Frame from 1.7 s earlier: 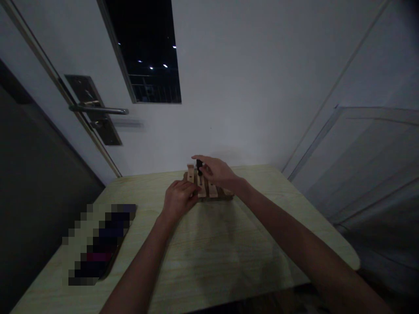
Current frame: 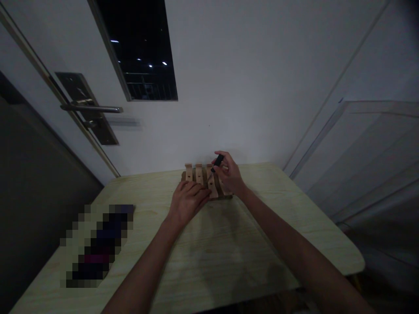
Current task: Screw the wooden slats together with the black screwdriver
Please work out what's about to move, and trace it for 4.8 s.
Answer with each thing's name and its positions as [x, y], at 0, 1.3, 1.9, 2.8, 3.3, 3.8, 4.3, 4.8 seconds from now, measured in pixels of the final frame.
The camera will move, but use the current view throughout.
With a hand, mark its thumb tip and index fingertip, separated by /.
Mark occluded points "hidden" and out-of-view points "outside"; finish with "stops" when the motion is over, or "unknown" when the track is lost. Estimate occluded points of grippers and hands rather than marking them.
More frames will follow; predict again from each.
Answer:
wooden slat rack: [207, 182] [199, 185] stops
left hand: [209, 196]/[210, 192] [213, 197]/[218, 194] [214, 197]/[219, 195] [219, 197]/[220, 193] stops
right hand: [213, 167]/[215, 155] [220, 168]/[224, 159] [219, 164]/[220, 153] [216, 164]/[215, 151] [219, 163]/[218, 152] [219, 165]/[216, 153] stops

